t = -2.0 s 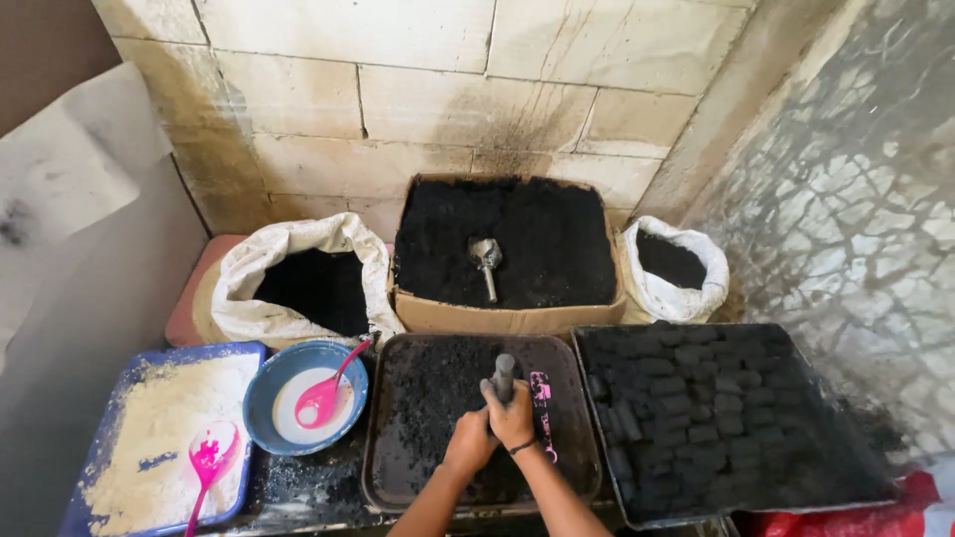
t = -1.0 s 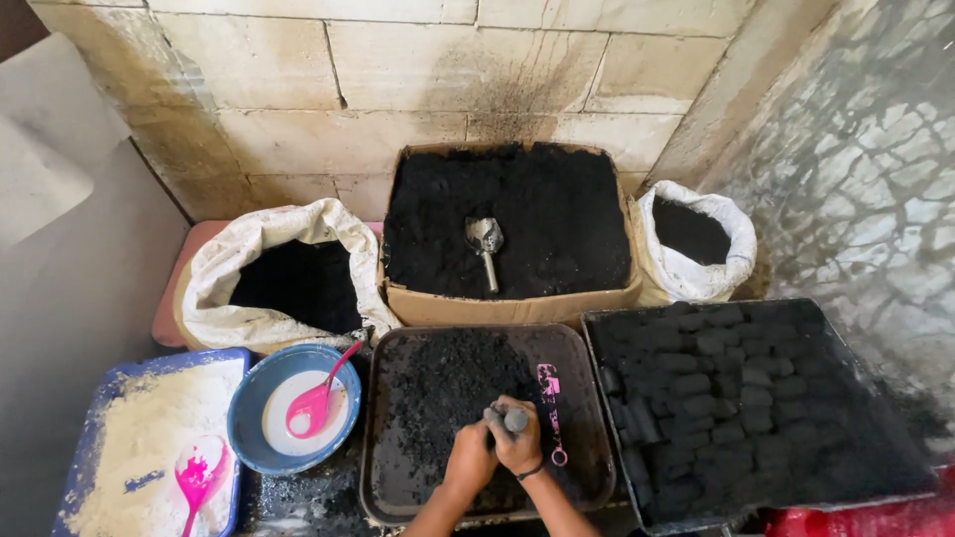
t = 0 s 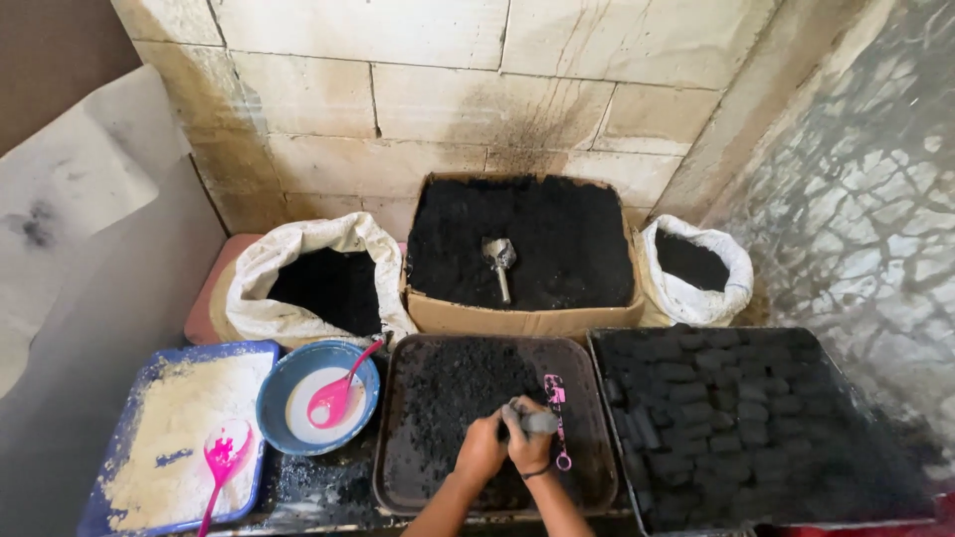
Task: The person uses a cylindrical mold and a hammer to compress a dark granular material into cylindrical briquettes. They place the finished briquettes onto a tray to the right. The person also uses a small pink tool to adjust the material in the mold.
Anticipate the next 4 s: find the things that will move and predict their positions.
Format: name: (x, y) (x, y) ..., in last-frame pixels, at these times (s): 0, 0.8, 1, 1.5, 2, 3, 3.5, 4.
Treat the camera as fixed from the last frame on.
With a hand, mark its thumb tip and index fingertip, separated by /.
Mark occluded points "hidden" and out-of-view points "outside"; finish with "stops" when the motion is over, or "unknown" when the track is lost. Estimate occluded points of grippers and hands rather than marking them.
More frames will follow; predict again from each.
long dark tamping rod: (527, 425) (548, 408) (548, 409) (544, 406) (553, 402) (536, 403) (562, 394) (549, 384)
left hand: (509, 426)/(511, 427) (516, 423)/(518, 402) stops
right hand: (507, 404)/(509, 422) (519, 395)/(526, 414) (518, 395)/(523, 413) (519, 394)/(529, 414) (528, 396)/(535, 408) (513, 394)/(524, 410) (535, 384)/(546, 404) (527, 381)/(535, 393)

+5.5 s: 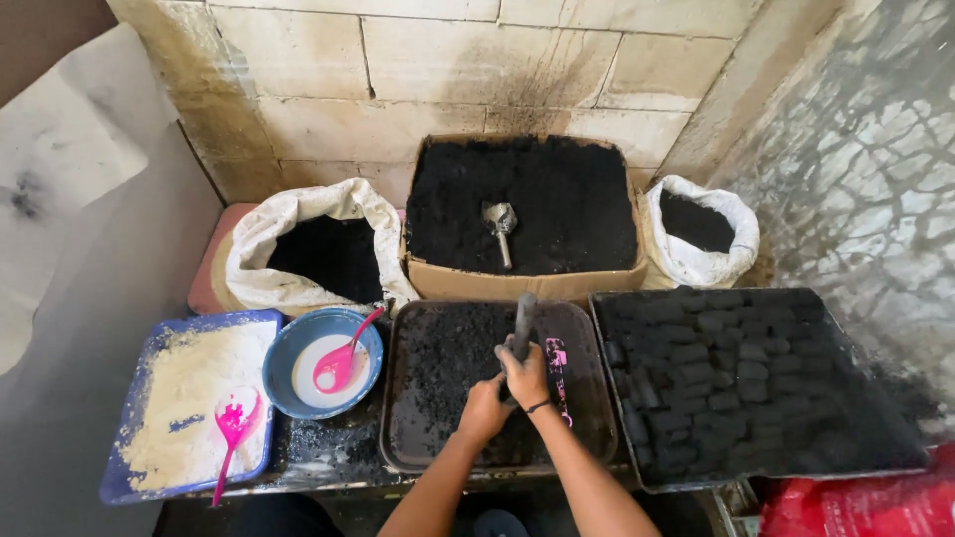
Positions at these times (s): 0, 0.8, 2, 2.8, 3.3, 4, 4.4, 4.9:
long dark tamping rod: (521, 340) (521, 346) (531, 358) (536, 349) (541, 361) (530, 376) (529, 373) (550, 366)
right hand: (498, 348)/(512, 365) (499, 350)/(513, 367) (509, 354)/(514, 367) (512, 346)/(518, 360) (521, 347)/(525, 360) (508, 362)/(515, 379) (511, 360)/(516, 378) (524, 355)/(527, 371)

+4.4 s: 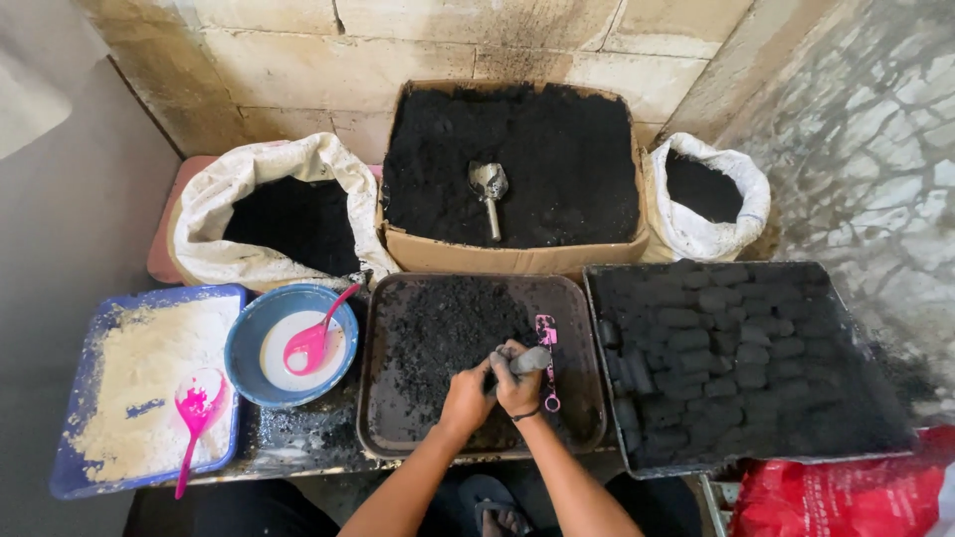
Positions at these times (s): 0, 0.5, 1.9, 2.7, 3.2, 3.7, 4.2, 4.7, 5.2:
long dark tamping rod: (518, 365) (541, 360) (568, 345) (537, 356) (534, 344) (601, 321) (553, 303) (549, 330) (551, 337)
right hand: (498, 351)/(504, 370) (513, 347)/(515, 365) (531, 333)/(535, 345) (510, 347)/(515, 366) (507, 343)/(516, 354) (572, 307)/(574, 320) (547, 322)/(553, 322) (546, 349)/(559, 346) (548, 356)/(561, 350)

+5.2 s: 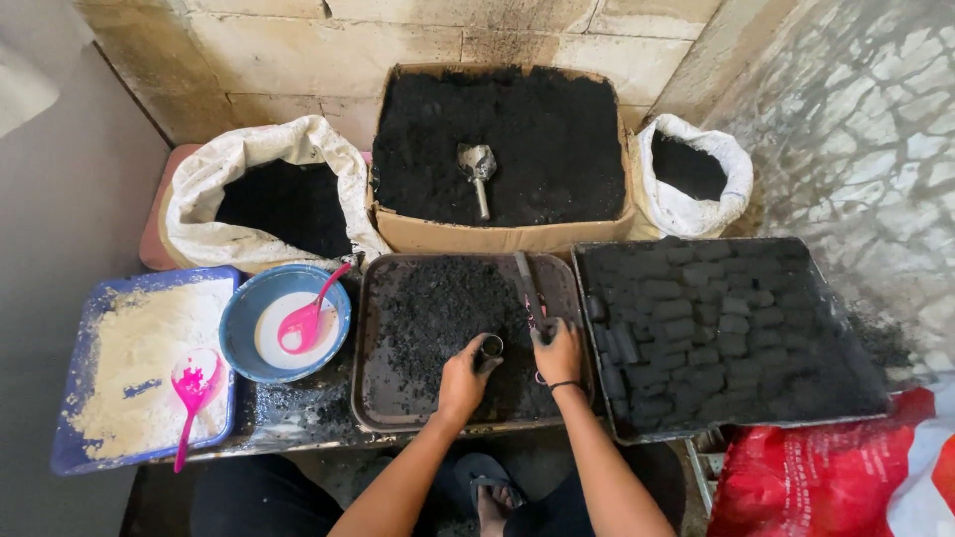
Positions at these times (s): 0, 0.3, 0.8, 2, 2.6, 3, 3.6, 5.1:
long dark tamping rod: (537, 313) (534, 315) (531, 313) (540, 318) (553, 304) (520, 407) (524, 422) (550, 445)
cylindrical metal mold: (488, 352) (477, 323) (478, 308) (452, 300) (449, 269) (469, 247) (493, 265) (523, 330)
left hand: (500, 362)/(489, 336) (484, 322)/(468, 309) (468, 286)/(478, 301) (438, 282)/(449, 293) (435, 249)/(452, 256) (473, 225)/(478, 240) (505, 249)/(496, 260) (540, 317)/(522, 333)
right hand: (534, 331)/(547, 326) (527, 334)/(527, 331) (498, 333)/(504, 312) (554, 332)/(543, 313) (559, 268)/(539, 272) (497, 332)/(490, 359) (507, 344)/(504, 369) (528, 379)/(527, 374)

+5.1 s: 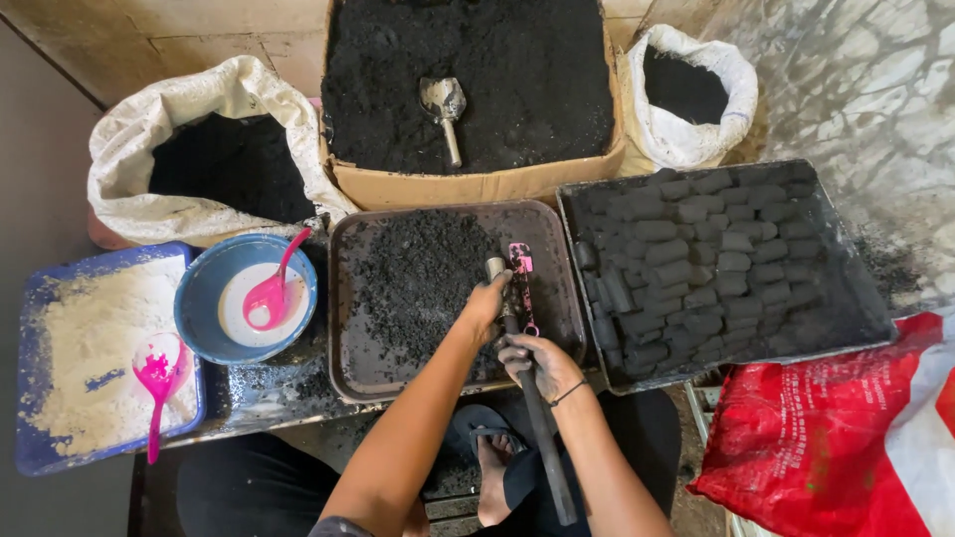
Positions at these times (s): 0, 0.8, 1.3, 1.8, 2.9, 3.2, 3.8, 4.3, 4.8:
long dark tamping rod: (534, 406) (537, 392) (536, 390) (532, 392) (529, 395) (527, 414) (483, 359) (481, 338) (474, 339)
cylindrical metal mold: (501, 285) (502, 282) (502, 285) (504, 288) (505, 299) (497, 311) (423, 263) (388, 312) (393, 315)
left hand: (517, 270)/(502, 288) (515, 270)/(508, 283) (512, 273)/(505, 287) (534, 280)/(513, 297) (528, 295)/(515, 317) (513, 302)/(499, 321) (436, 250)/(435, 274) (392, 290)/(374, 319) (401, 317)/(386, 334)
right hand: (507, 339)/(507, 332) (511, 333)/(515, 326) (508, 327)/(516, 325) (507, 331)/(515, 328) (510, 311)/(514, 328) (506, 324)/(507, 344) (447, 313)/(458, 299) (473, 349)/(467, 333) (504, 296)/(517, 292)

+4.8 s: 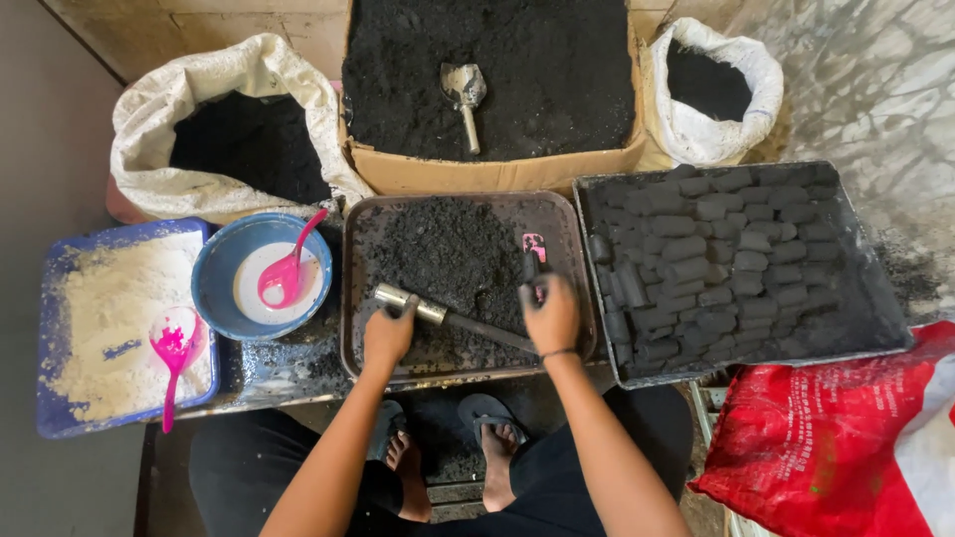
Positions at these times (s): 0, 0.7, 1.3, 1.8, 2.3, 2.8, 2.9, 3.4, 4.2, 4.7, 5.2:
cylindrical charcoal briquette: (531, 267) (512, 263) (490, 273) (493, 278) (430, 260) (424, 269) (425, 269) (440, 266) (459, 270) stops
left hand: (420, 305)/(402, 321) (489, 259)/(482, 255) (486, 264)/(475, 251) (488, 269)/(479, 259) (434, 252)/(421, 250) (435, 263)/(424, 262) (438, 263)/(425, 265) (448, 255)/(436, 256) (466, 266)/(456, 256) stops
right hand: (522, 289)/(535, 285) (506, 278)/(525, 261) (508, 289)/(512, 271) (522, 292)/(539, 275) (498, 311)/(504, 298) (484, 298)/(500, 287) (485, 299)/(500, 289) (488, 293)/(495, 290) (488, 278)/(485, 272) (488, 274)/(490, 264) (485, 273)/(491, 262)

